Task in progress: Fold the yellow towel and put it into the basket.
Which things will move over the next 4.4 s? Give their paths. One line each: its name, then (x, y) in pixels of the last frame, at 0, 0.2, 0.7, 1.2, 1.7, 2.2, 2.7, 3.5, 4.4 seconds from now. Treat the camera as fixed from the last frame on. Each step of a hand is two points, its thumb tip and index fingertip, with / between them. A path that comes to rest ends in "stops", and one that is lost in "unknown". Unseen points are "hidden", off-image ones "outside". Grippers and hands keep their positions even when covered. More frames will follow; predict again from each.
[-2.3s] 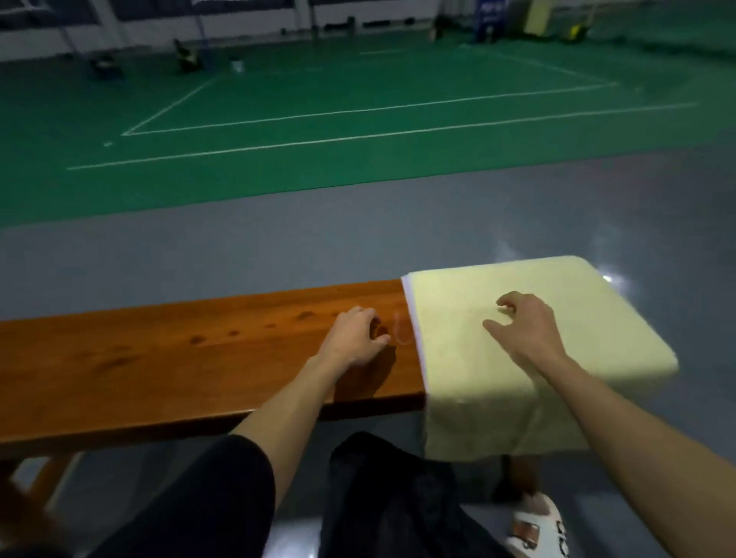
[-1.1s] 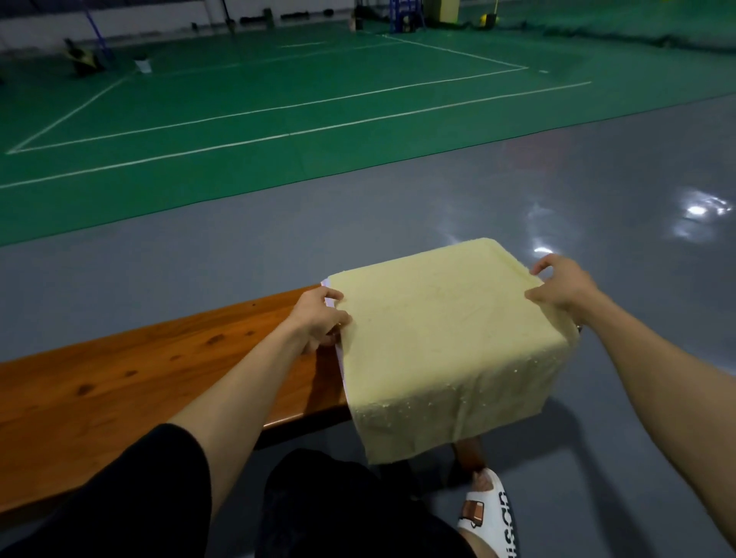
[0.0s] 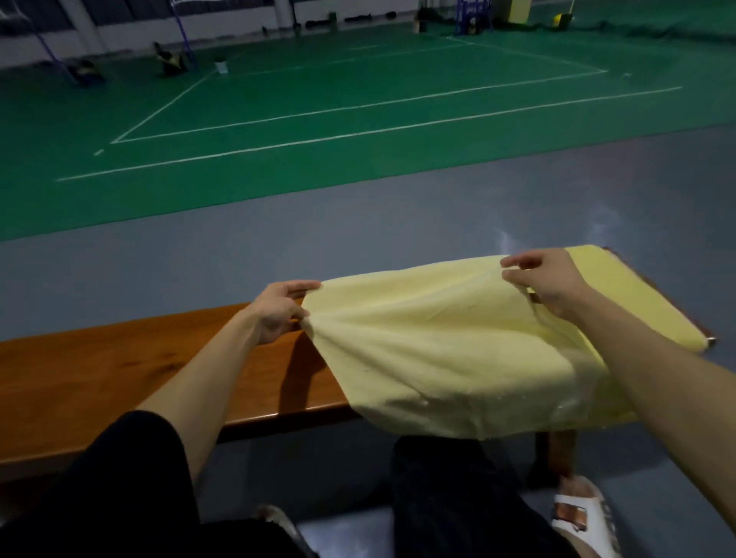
pale yellow towel: (443, 339) (367, 347) (296, 358) (300, 362) (304, 374) (318, 371) (320, 347) (292, 240) (301, 360)
left hand: (304, 316)/(321, 288) (241, 337)/(263, 311) (206, 355)/(217, 337) (199, 369)/(208, 347) (169, 338)/(170, 327) (188, 343)/(183, 335) (196, 293)/(192, 314) (196, 229)/(196, 234) (196, 435)/(187, 394)
right hand: (502, 276)/(501, 267) (434, 310)/(434, 301) (386, 330)/(386, 315) (392, 339)/(390, 323) (400, 313)/(402, 285) (411, 287)/(414, 273) (403, 260)/(410, 266) (377, 205)/(381, 205) (415, 382)/(412, 351)

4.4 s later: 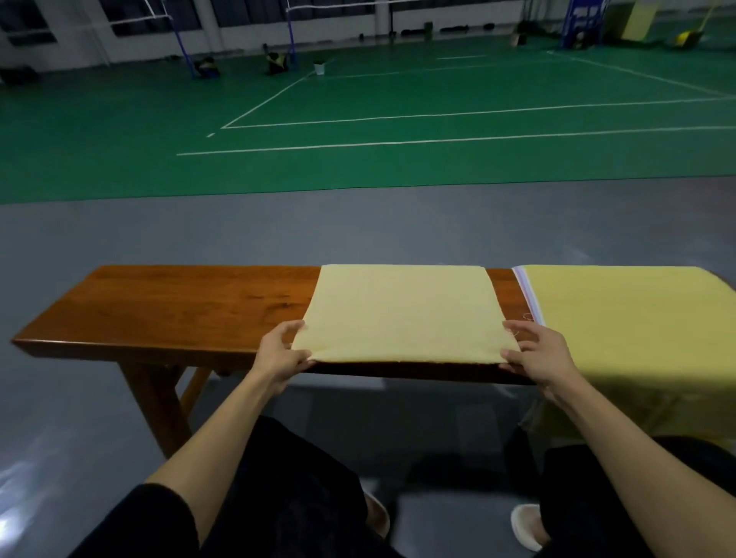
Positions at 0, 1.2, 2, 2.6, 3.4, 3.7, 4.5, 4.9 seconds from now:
pale yellow towel: (405, 313) (408, 325) (407, 319) (407, 325) (407, 323) (407, 324) stops
left hand: (311, 356)/(305, 324) (321, 274)/(322, 274) (316, 302)/(330, 287) (316, 283)/(324, 268) (319, 279)/(321, 276) (321, 278)/(321, 277) (330, 270)/(328, 269) (328, 269)/(328, 268)
right hand: (501, 355)/(501, 327) (481, 276)/(482, 277) (504, 306)/(493, 297) (481, 283)/(476, 266) (488, 292)/(476, 276) (485, 278)/(486, 275) (470, 266)/(473, 265) (466, 268)/(468, 266)

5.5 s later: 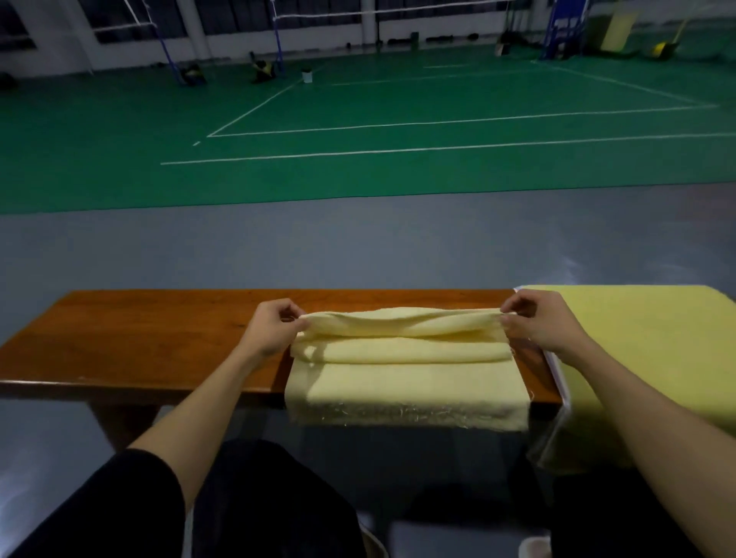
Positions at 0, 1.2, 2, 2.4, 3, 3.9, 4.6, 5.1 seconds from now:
pale yellow towel: (405, 362) (415, 361) (413, 351) (411, 353) (411, 352) (407, 270) (402, 344) (404, 340)
left hand: (310, 320)/(308, 320) (315, 294)/(326, 297) (323, 328)/(318, 312) (316, 324)/(320, 310) (315, 341)/(326, 322) (290, 287)/(299, 258) (314, 322)/(309, 306) (308, 313)/(320, 293)
right hand: (500, 319)/(501, 314) (498, 295)/(492, 296) (490, 331)/(499, 311) (501, 326)/(496, 305) (493, 341)/(486, 324) (520, 271)/(516, 253) (485, 325)/(488, 301) (488, 311)/(481, 298)

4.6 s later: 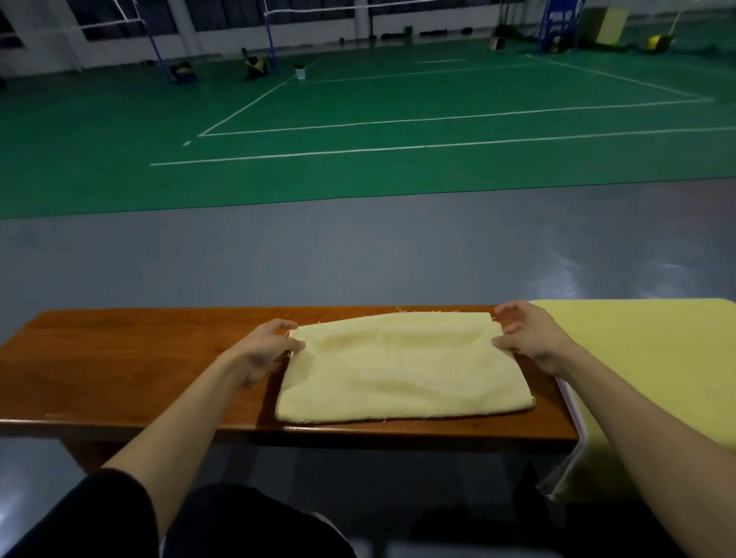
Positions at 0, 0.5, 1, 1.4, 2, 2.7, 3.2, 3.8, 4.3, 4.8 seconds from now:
pale yellow towel: (403, 368) (404, 364) (404, 363) (403, 357) (400, 362) (427, 373) (437, 365) (354, 349) (369, 343) (387, 348)
left hand: (306, 346)/(301, 327) (299, 336)/(312, 313) (302, 315)/(310, 307) (309, 321)/(306, 301) (366, 386)/(360, 350) (488, 317)/(501, 314) (479, 310)/(487, 310) (329, 312)/(332, 301) (318, 348)/(325, 320) (345, 362)/(342, 343)
right hand: (491, 346)/(494, 318) (495, 330)/(487, 316) (487, 317)/(481, 307) (480, 316)/(480, 305) (453, 375)/(469, 340) (513, 373)/(524, 375) (516, 372)/(524, 372) (323, 388)/(335, 372) (392, 359)/(394, 362) (425, 375)/(433, 357)

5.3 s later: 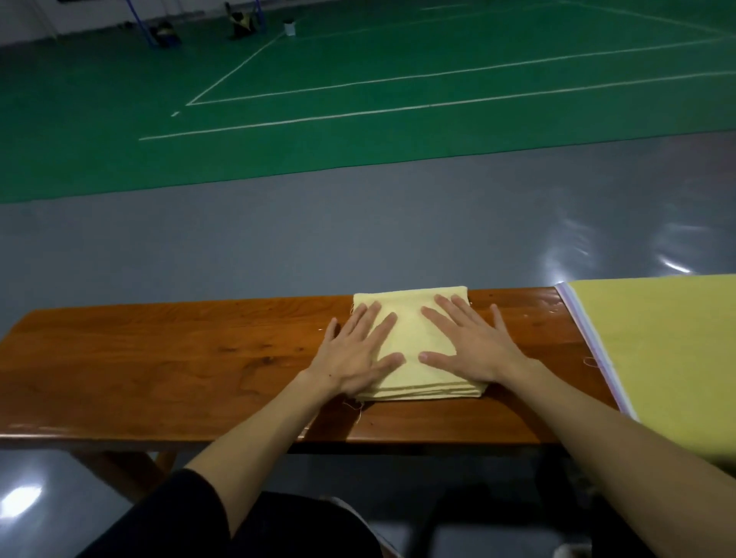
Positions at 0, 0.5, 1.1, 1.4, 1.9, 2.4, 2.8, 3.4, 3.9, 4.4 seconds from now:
pale yellow towel: (414, 342) (418, 349) (424, 355) (425, 359) (418, 356) (363, 363) outside outside outside outside
left hand: (402, 352)/(393, 312) (367, 307)/(363, 301) (368, 346)/(369, 341) (382, 354)/(379, 340) (394, 360)/(383, 340) (329, 374)/(311, 345) outside outside outside outside
right hand: (418, 353)/(423, 305) (448, 304)/(454, 292) (475, 331)/(477, 324) (470, 335)/(475, 313) (444, 355)/(448, 328) (390, 370)/(398, 330) outside/(18, 534) outside outside outside

